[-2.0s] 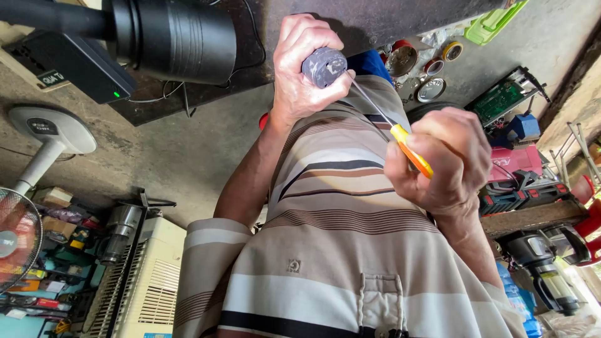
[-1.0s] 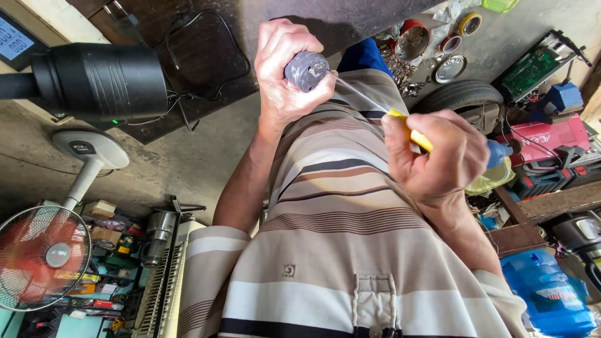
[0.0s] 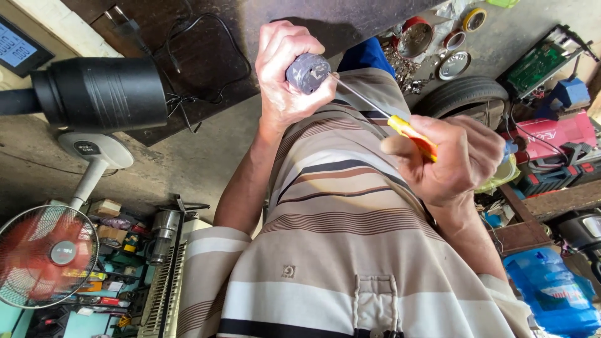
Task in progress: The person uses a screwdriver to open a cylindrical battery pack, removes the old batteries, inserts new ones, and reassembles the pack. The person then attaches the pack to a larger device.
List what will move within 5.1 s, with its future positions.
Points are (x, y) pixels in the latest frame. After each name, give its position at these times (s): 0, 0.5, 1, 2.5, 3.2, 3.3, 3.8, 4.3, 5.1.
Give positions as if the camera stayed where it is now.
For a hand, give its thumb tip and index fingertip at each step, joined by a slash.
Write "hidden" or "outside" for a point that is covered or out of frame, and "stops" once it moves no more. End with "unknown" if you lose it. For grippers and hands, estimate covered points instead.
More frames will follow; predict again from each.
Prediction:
black cylindrical battery pack: (307, 73) (323, 57) (335, 43) (336, 65) (340, 67) (340, 66) (323, 52) (322, 61) (318, 61)
yellow and red handled screwdriver: (394, 122) (415, 96) (407, 75) (396, 88) (386, 76) (388, 77) (386, 77) (384, 79) (375, 78)
left hand: (330, 71)/(320, 57) (340, 53)/(335, 34) (340, 46)/(346, 37) (347, 64)/(348, 52) (348, 68)/(346, 53) (349, 68)/(346, 53) (331, 58)/(322, 41) (325, 65)/(325, 58) (321, 65)/(327, 57)
right hand: (383, 146)/(418, 120) (434, 120)/(442, 96) (416, 85)/(431, 73) (402, 99)/(410, 85) (394, 84)/(398, 73) (398, 86)/(400, 73) (395, 86)/(403, 78) (393, 89)/(396, 86) (374, 88)/(385, 78)

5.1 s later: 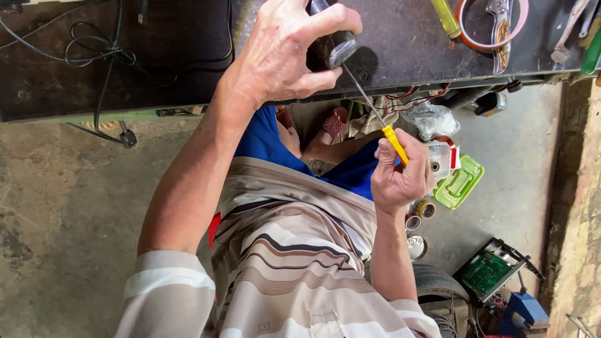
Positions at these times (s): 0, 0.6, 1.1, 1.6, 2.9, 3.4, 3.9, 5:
right hand: (384, 141)/(397, 134) (391, 142)/(403, 137) (394, 141)/(406, 138) (389, 146)/(400, 140) (392, 142)/(396, 144) (393, 142)/(399, 141) (393, 147)/(399, 142) (402, 147)/(401, 142)

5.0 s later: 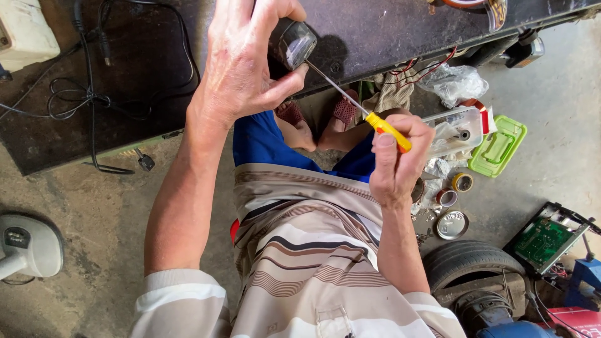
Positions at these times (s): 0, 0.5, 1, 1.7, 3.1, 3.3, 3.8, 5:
left hand: (300, 65)/(293, 21) (300, 65)/(293, 21) (301, 65)/(293, 22) (301, 62)/(293, 20) (303, 59)/(283, 15) (302, 59)/(284, 17) (300, 60)/(284, 16) (303, 60)/(286, 9)
right hand: (387, 138)/(388, 131) (395, 137)/(388, 126) (385, 137)/(388, 124) (381, 135)/(389, 125) (389, 132)/(396, 123) (402, 127)/(387, 130) (399, 127)/(382, 136) (391, 130)/(397, 124)

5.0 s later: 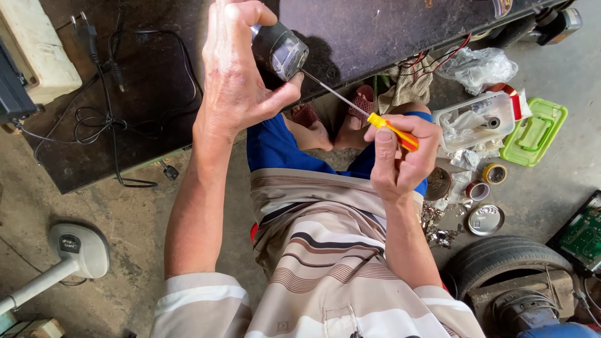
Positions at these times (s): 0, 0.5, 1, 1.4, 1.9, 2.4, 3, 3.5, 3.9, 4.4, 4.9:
black cylindrical battery pack: (280, 50) (283, 51) (282, 50) (283, 51) (283, 51) (283, 50) (282, 44) (251, 25) (245, 22) (251, 27) (251, 27)
yellow and red handled screwdriver: (372, 118) (374, 118) (372, 117) (374, 117) (377, 112) (378, 114) (383, 98) (387, 71) (388, 52) (386, 51) (376, 55)
left hand: (293, 68)/(269, 23) (295, 65)/(270, 24) (297, 71)/(274, 22) (299, 70)/(278, 18) (299, 68)/(278, 21) (301, 72)/(280, 21) (304, 65)/(284, 13) (277, 50)/outside (272, 43)/outside (152, 99)/(115, 50) outside
right hand: (388, 131)/(395, 124) (391, 129)/(395, 123) (390, 125)/(391, 125) (383, 131)/(398, 124) (399, 127)/(402, 118) (391, 119)/(413, 115) (422, 103)/(407, 106) (423, 67)/(413, 77) (411, 53)/(415, 58) (415, 24)/(415, 40) (415, 32)/(408, 45)

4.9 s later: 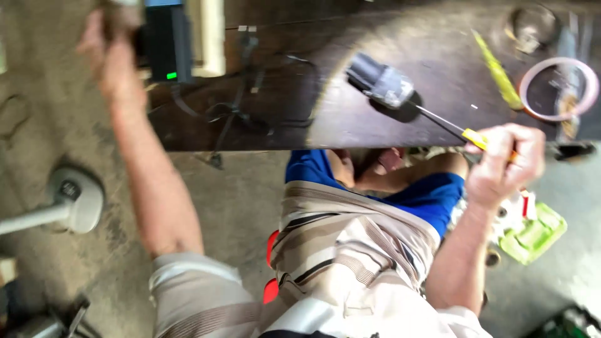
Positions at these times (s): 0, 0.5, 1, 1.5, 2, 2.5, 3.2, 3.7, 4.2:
yellow and red handled screwdriver: (467, 134) (467, 137) (468, 142) (461, 147) (467, 152) (477, 152) (471, 145) (495, 143) (491, 141)
left hand: (123, 17)/outside (129, 3)/outside (340, 116)/(329, 72) (417, 106)/(418, 75) stops
right hand: (506, 130)/(495, 137) (501, 136)/(495, 142) (497, 145)/(492, 146) (474, 156)/(479, 154) (481, 161)/(485, 157) (495, 166)/(493, 162) (487, 151)/(501, 152) (508, 156)/(515, 154) (496, 156)/(516, 156)

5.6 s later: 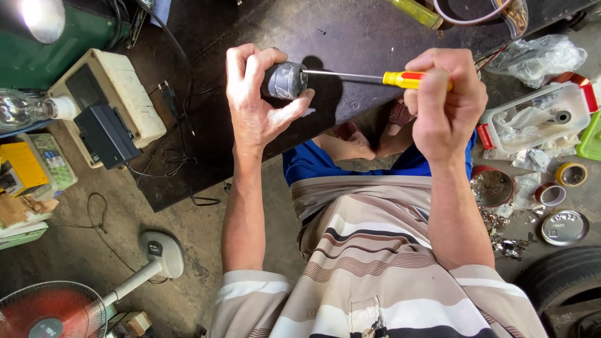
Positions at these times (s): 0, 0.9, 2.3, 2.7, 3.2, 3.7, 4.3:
yellow and red handled screwdriver: (387, 78) (387, 79) (379, 83) (353, 71) (373, 63) (395, 43) (395, 43)
left hand: (307, 89)/(282, 61) (307, 86)/(280, 60) (305, 83)/(277, 58) (306, 82)/(274, 58) (308, 79)/(270, 55) (307, 94)/(273, 63) (305, 98)/(272, 63)
right hand: (427, 81)/(418, 72) (406, 84)/(417, 68) (379, 82)/(378, 72) (350, 64)/(349, 54) (342, 42)/(346, 60) (307, 66)/(304, 50) (304, 74)/(308, 57)

